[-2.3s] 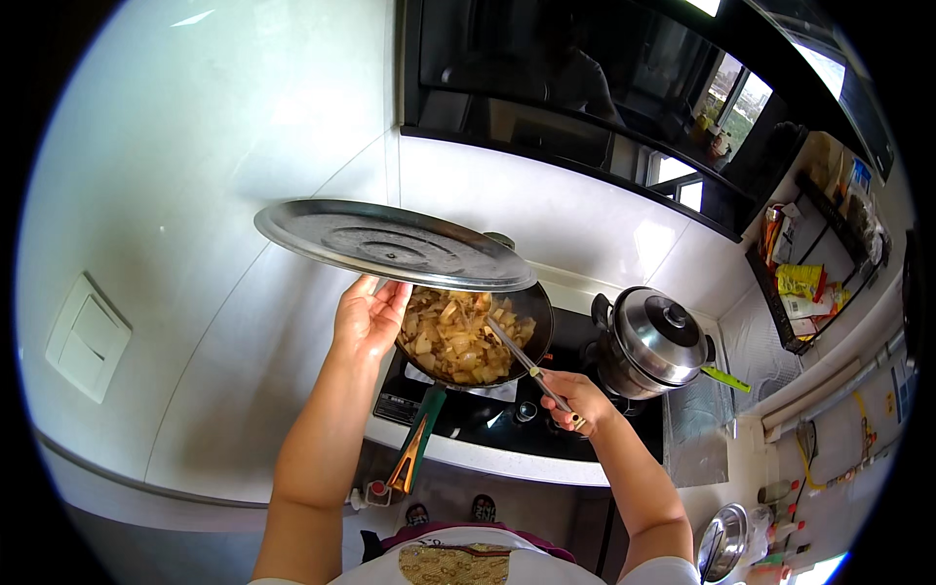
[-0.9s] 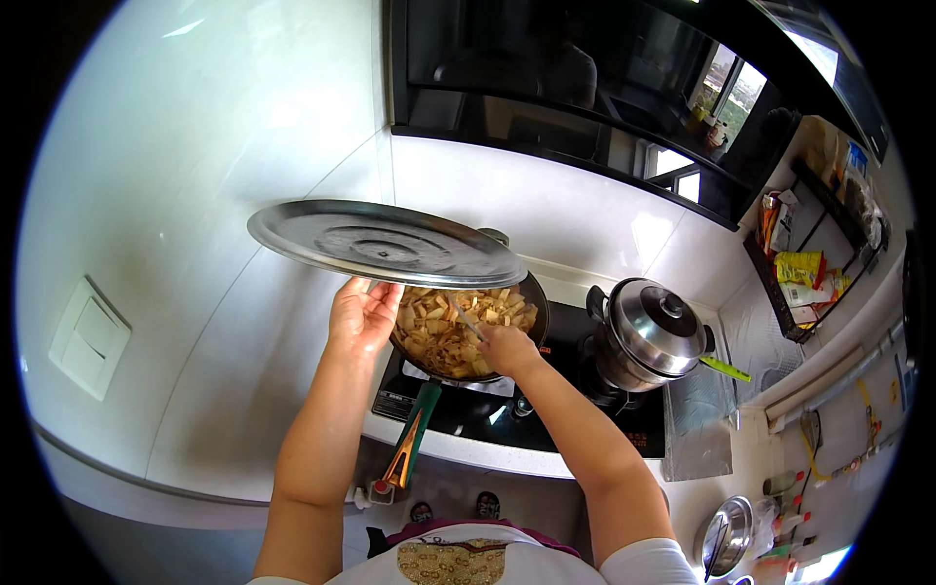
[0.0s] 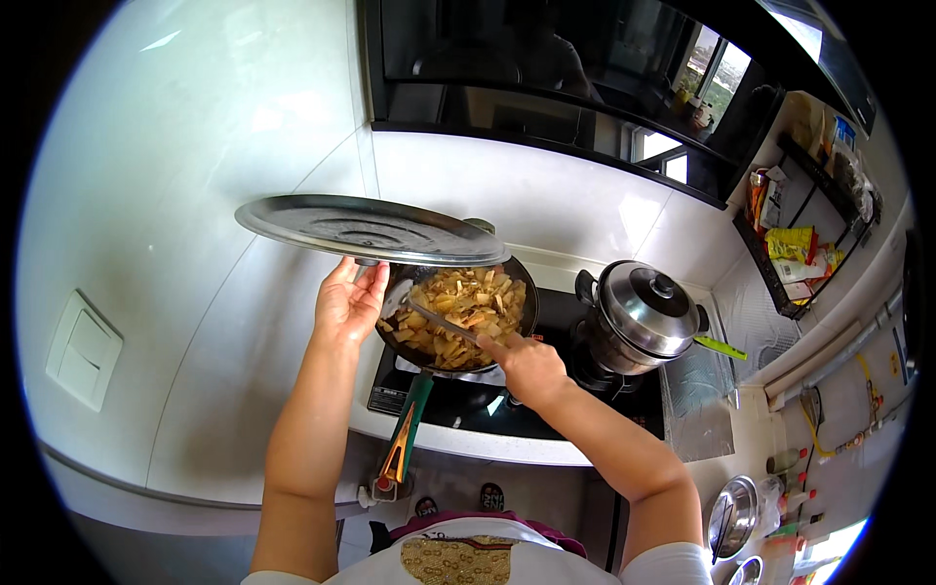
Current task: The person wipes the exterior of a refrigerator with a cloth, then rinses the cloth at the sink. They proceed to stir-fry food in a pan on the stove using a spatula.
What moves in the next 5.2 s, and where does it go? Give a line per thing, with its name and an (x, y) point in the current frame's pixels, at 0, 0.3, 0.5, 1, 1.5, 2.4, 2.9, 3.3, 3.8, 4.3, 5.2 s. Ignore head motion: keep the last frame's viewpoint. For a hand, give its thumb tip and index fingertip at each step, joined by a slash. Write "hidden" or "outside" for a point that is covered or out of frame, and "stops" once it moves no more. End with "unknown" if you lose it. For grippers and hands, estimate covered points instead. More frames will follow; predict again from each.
large round metal lid: (373, 233) (362, 239) (360, 240) (365, 238) (374, 236) (370, 236) (365, 237) (374, 237) (354, 246) (356, 245) (375, 238)
metal spatula: (443, 323) (511, 343) (550, 329) (515, 331) (489, 346) (542, 294) (508, 333) (514, 356) (516, 333) (493, 331) (518, 325)
left hand: (350, 250)/(362, 248) (343, 259)/(351, 255) (339, 257)/(349, 255) (344, 256)/(356, 252) (352, 252)/(363, 250) (348, 253)/(362, 251) (345, 255)/(357, 250) (350, 252)/(364, 248) (333, 264)/(344, 257) (337, 266)/(347, 259) (352, 255)/(365, 252)
right hand: (519, 366)/(491, 341) (588, 365)/(562, 348) (628, 354)/(605, 338) (570, 350)/(564, 342) (543, 372)/(534, 354) (566, 322)/(564, 313) (538, 364)/(529, 353) (575, 397)/(560, 371) (551, 371)/(544, 346) (501, 331)/(501, 339) (543, 353)/(537, 329)

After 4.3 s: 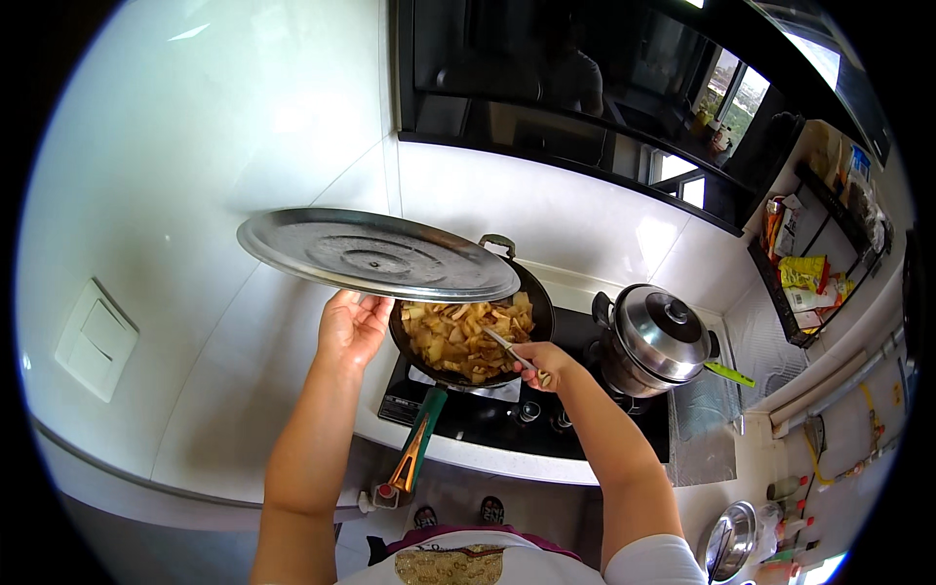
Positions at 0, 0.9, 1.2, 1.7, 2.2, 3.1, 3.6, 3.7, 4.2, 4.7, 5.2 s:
large round metal lid: (379, 256) (398, 250) (404, 253) (390, 252) (393, 250) (391, 259) (392, 252) (389, 250) (385, 248) (384, 255) (391, 257)
metal spatula: (507, 348) (534, 344) (550, 326) (503, 375) (525, 348) (549, 331) (500, 363) (503, 364) (500, 350) (534, 320) (531, 329)
left hand: (359, 275)/(369, 269) (374, 265)/(388, 263) (381, 267)/(394, 266) (370, 267)/(381, 265) (373, 267)/(383, 263) (369, 273)/(381, 270) (369, 267)/(382, 265) (367, 266)/(380, 264) (365, 266)/(377, 262) (364, 273)/(377, 268) (372, 272)/(384, 270)
right hand: (516, 348)/(515, 356) (556, 373)/(552, 349) (562, 350)/(564, 342) (515, 374)/(508, 381) (542, 360)/(531, 351) (564, 361)/(561, 340) (510, 361)/(501, 365) (515, 366)/(504, 366) (521, 382)/(515, 363) (566, 357)/(557, 333) (563, 360)/(560, 346)

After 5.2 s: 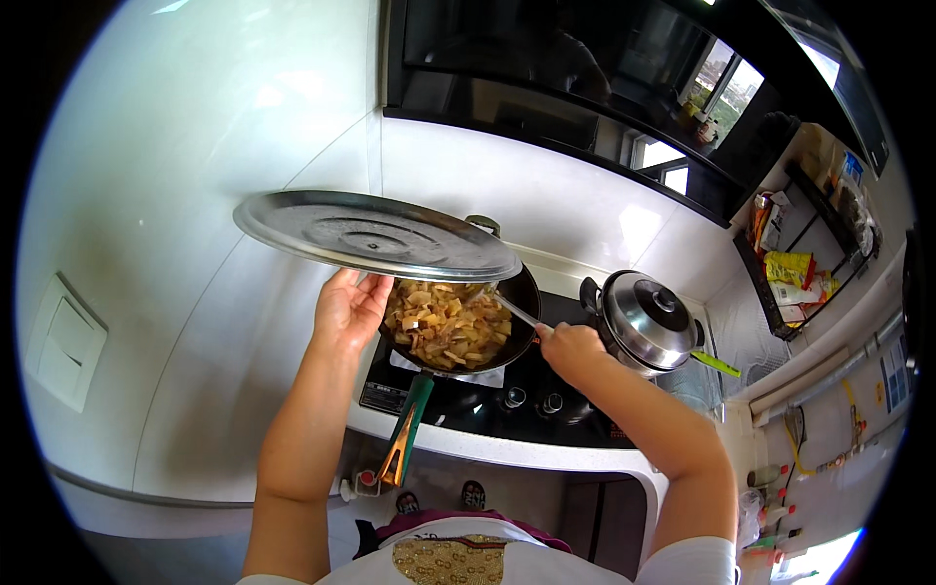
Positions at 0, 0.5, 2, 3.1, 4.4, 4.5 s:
metal spatula: (519, 313) (545, 310) (497, 331) (523, 328) (531, 341) (508, 342)
right hand: (552, 346)/(548, 331) (567, 338)/(569, 330) (512, 364)/(507, 342) (557, 376)/(545, 344) (589, 370)/(570, 352) (565, 373)/(549, 358)

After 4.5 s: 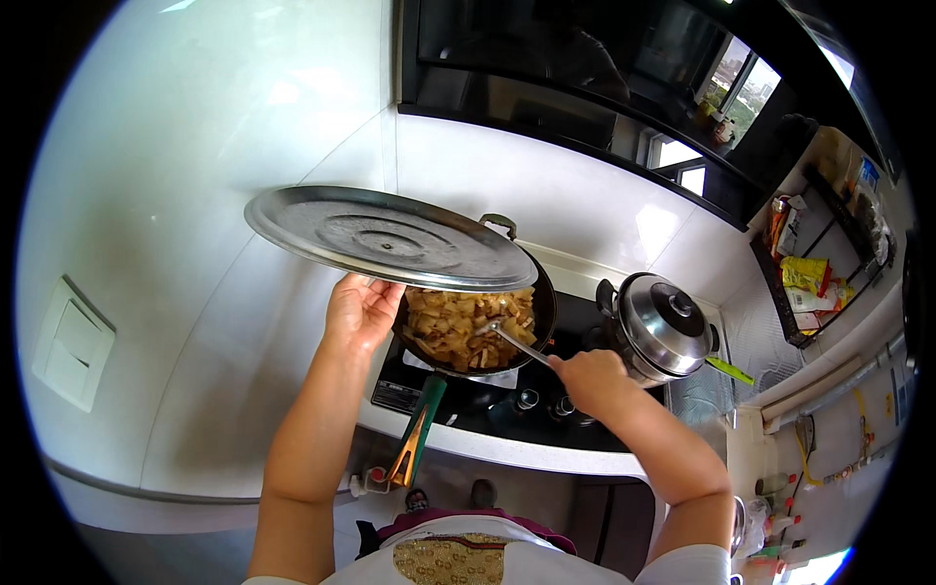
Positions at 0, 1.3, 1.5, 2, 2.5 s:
metal spatula: (521, 345) (525, 334) (501, 347) (509, 348) (476, 365)
right hand: (577, 377)/(561, 362) (523, 333)/(520, 338) (511, 342)/(509, 350) (527, 380)/(520, 362) (509, 409)/(505, 383)

